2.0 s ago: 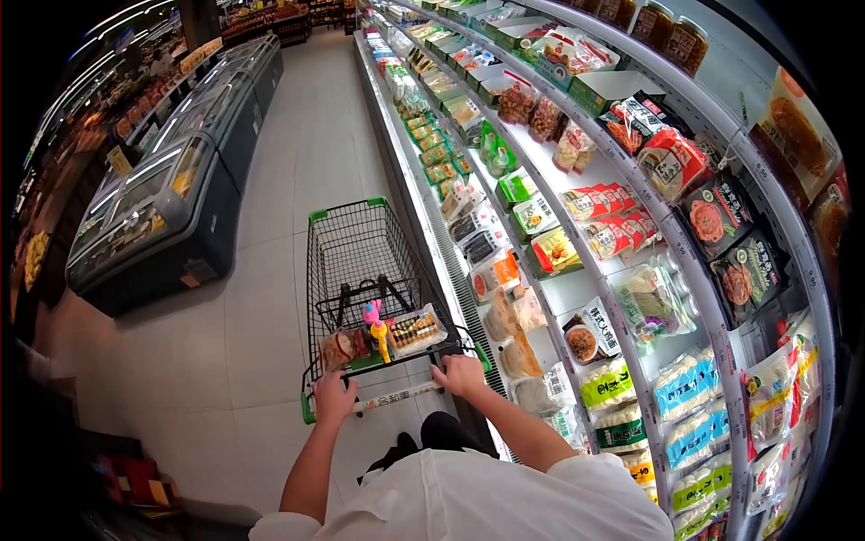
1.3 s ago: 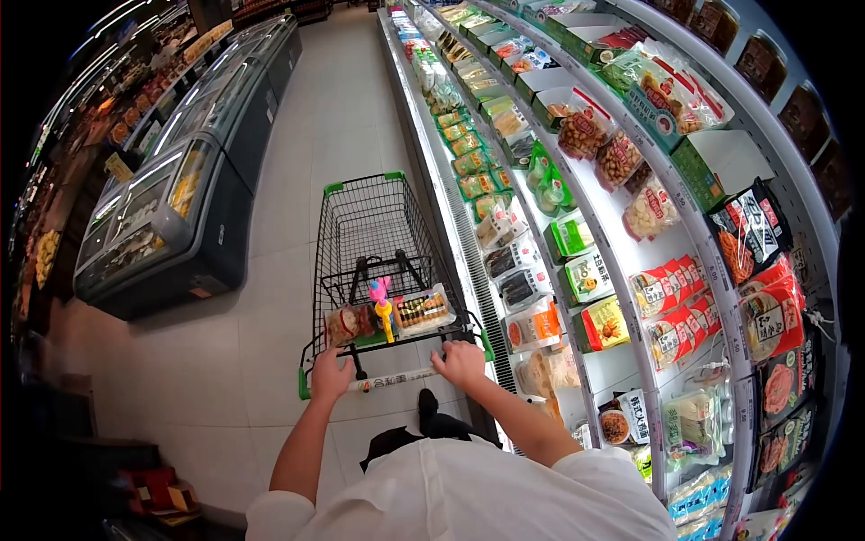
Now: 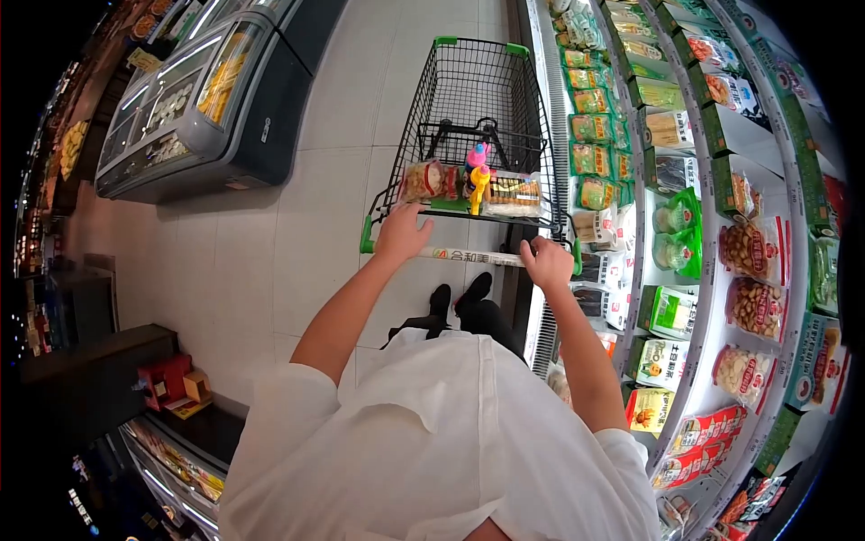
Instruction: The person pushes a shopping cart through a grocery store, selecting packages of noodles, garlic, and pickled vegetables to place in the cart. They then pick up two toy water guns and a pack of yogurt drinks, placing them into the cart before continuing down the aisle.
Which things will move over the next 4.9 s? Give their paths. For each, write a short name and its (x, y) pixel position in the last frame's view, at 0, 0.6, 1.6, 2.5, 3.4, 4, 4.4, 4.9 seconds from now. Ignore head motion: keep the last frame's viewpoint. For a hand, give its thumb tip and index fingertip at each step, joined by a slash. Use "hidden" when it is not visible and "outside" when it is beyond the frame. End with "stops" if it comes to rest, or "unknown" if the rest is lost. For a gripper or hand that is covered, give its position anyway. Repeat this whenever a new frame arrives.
black wire shopping cart with green corners: (476, 146) (488, 131) (505, 111) stops
pouch of pale pickled garlic: (422, 180) (442, 162) (431, 149) (630, 206) (725, 382) (727, 376) stops
left hand: (430, 221)/(422, 209) (442, 183)/(427, 179) (436, 168)/(430, 147) (611, 215)/(623, 196) (747, 372)/(740, 371) (747, 370)/(742, 370) (721, 321)/(718, 322) (470, 166)/(459, 154)
right hand: (523, 243)/(536, 251) (540, 225)/(551, 230) (473, 156)/(470, 171) (624, 213)/(625, 214) (733, 394)/(726, 385) (735, 391)/(731, 383) (711, 392)/(713, 400) (526, 205)/(526, 195)

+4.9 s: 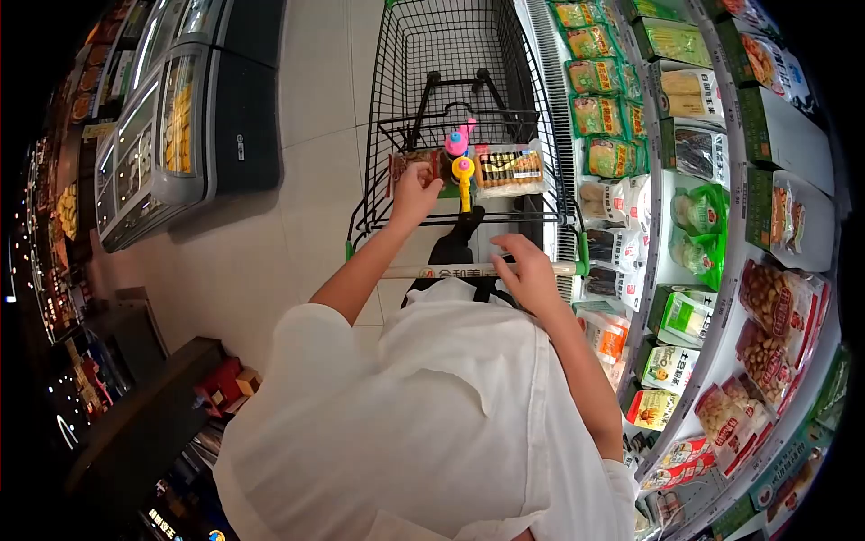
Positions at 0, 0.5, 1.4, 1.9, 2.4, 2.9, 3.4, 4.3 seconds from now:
pouch of brown pickled garlic: (416, 170) (413, 173) (396, 178) (584, 231) (706, 382) (756, 372) (758, 369) (758, 379)
left hand: (440, 181)/(427, 166) (437, 184)/(436, 149) (374, 203)/(374, 184) (544, 266)/(552, 225) (690, 379)/(698, 362) (751, 360)/(760, 352) (747, 350)/(754, 336) (741, 351)/(755, 332)
right hand: (495, 258)/(495, 242) (474, 238)/(474, 225) (466, 170)/(426, 201) (594, 246)/(573, 220) (703, 395)/(715, 384) (751, 379)/(761, 392) (745, 374)/(754, 397) (730, 376)/(742, 402)

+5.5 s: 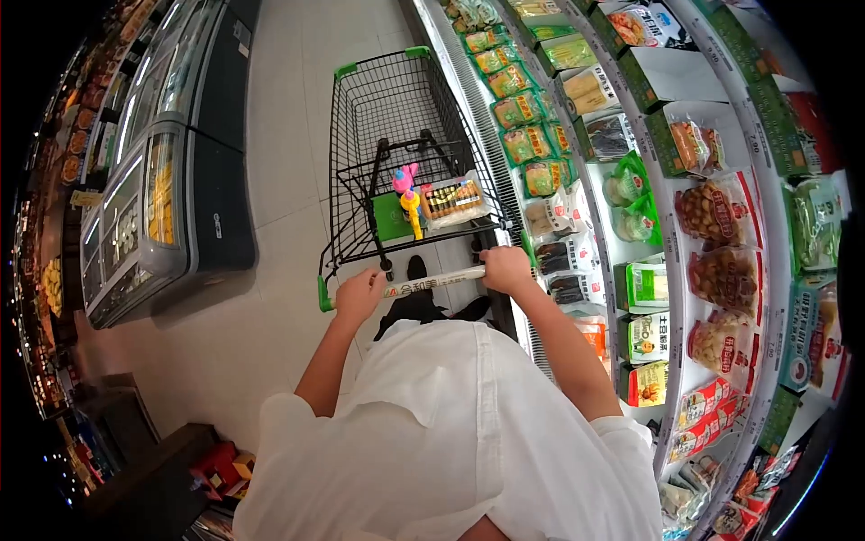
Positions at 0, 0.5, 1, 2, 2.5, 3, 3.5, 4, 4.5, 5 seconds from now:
black wire shopping cart with green corners: (403, 160) (387, 138) (368, 101) (384, 34) (380, 12) outside outside stops
left hand: (383, 277)/(377, 278) (370, 254)/(362, 261) (357, 210)/(349, 219) (348, 122)/(339, 130) (343, 89)/(337, 96) unknown
right hand: (487, 273)/(488, 266) (472, 264)/(477, 257) (445, 225)/(463, 218) (433, 122)/(448, 119) (417, 79)/(428, 74) unknown

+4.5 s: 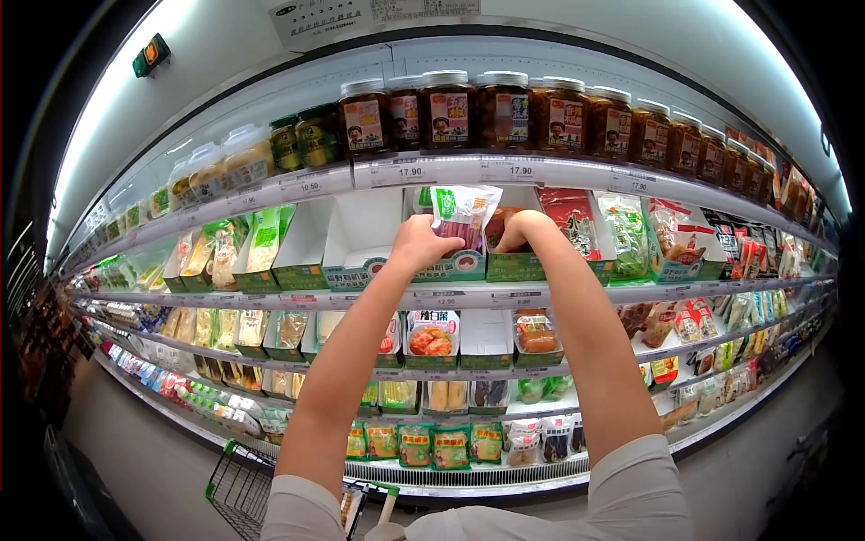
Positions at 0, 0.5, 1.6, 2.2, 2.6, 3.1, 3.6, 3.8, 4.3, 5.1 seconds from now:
black wire shopping cart with green corners: (247, 490) (247, 490) (247, 490) (247, 490) (247, 490) (265, 537) (257, 527) (252, 527) (241, 532) (200, 522)
purple and clear vegetable packet: (462, 219) (441, 236) (410, 324) (384, 396) (328, 508) outside hidden hidden hidden hidden
red pickled vegetable packet: (500, 227) (501, 230) (515, 230) (451, 410) (369, 509) outside outside outside outside (176, 517)
left hand: (457, 244)/(430, 222) (439, 255)/(430, 237) (411, 336)/(406, 323) (381, 403)/(380, 397) (359, 511)/(363, 504) outside outside outside outside outside
right hand: (491, 263)/(507, 229) (494, 262)/(500, 224) (534, 238)/(535, 215) (478, 392)/(474, 370) (355, 497)/(349, 484) outside/(350, 528) outside/(372, 528) (363, 540)/(365, 525) (345, 539)/(346, 522) (298, 532)/(302, 514)

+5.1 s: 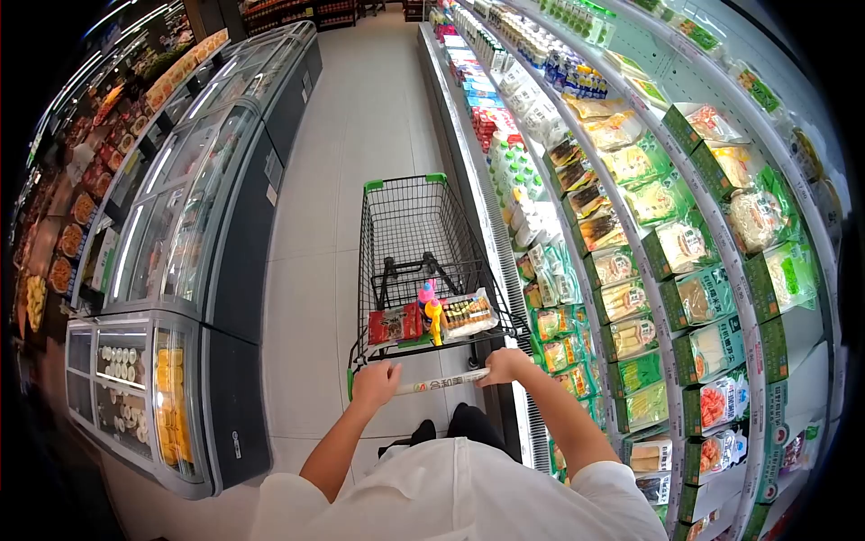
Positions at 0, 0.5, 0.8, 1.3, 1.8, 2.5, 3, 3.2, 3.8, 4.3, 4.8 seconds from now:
black wire shopping cart with green corners: (419, 270) (417, 217) (415, 187) (406, 150) (394, 118) (391, 85) (385, 71) (381, 66) (373, 52) (372, 40) (365, 32)
left hand: (400, 367)/(389, 376) (388, 300)/(376, 311) (385, 263)/(372, 275) (379, 207)/(367, 218) (374, 163)/(365, 173) (372, 116)/(365, 124) (366, 97)/(359, 103) (362, 88)/(356, 94) (356, 67)/(350, 72) (355, 52)/(350, 56) (349, 42)/(345, 46)
right hand: (477, 387)/(495, 374) (464, 322)/(481, 315) (459, 282)/(473, 276) (445, 220)/(458, 219) (429, 167)/(442, 170) (418, 117)/(430, 121) (409, 94)/(420, 97) (403, 86)/(413, 90) (399, 69)/(407, 71) (393, 53)/(399, 56) (384, 42)/(390, 44)

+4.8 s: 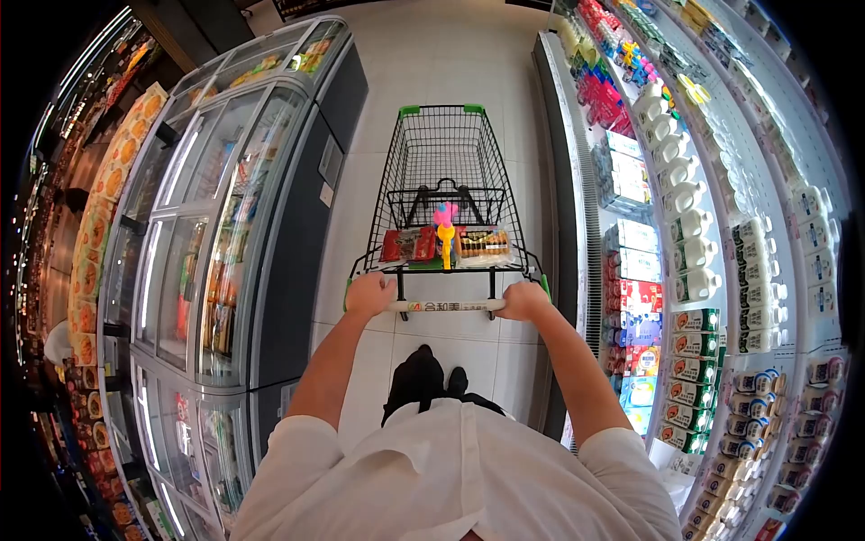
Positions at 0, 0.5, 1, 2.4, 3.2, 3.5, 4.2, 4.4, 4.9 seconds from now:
black wire shopping cart with green corners: (445, 196) (426, 108) (424, 58) outside outside outside outside outside outside
left hand: (394, 282)/(381, 290) (386, 171)/(374, 180) (391, 100)/(381, 110) (417, 6)/(414, 7) outside outside outside outside outside
right hand: (498, 315)/(512, 309) (474, 199)/(491, 197) (466, 118)/(480, 120) (465, 11)/(475, 12) outside outside outside outside outside

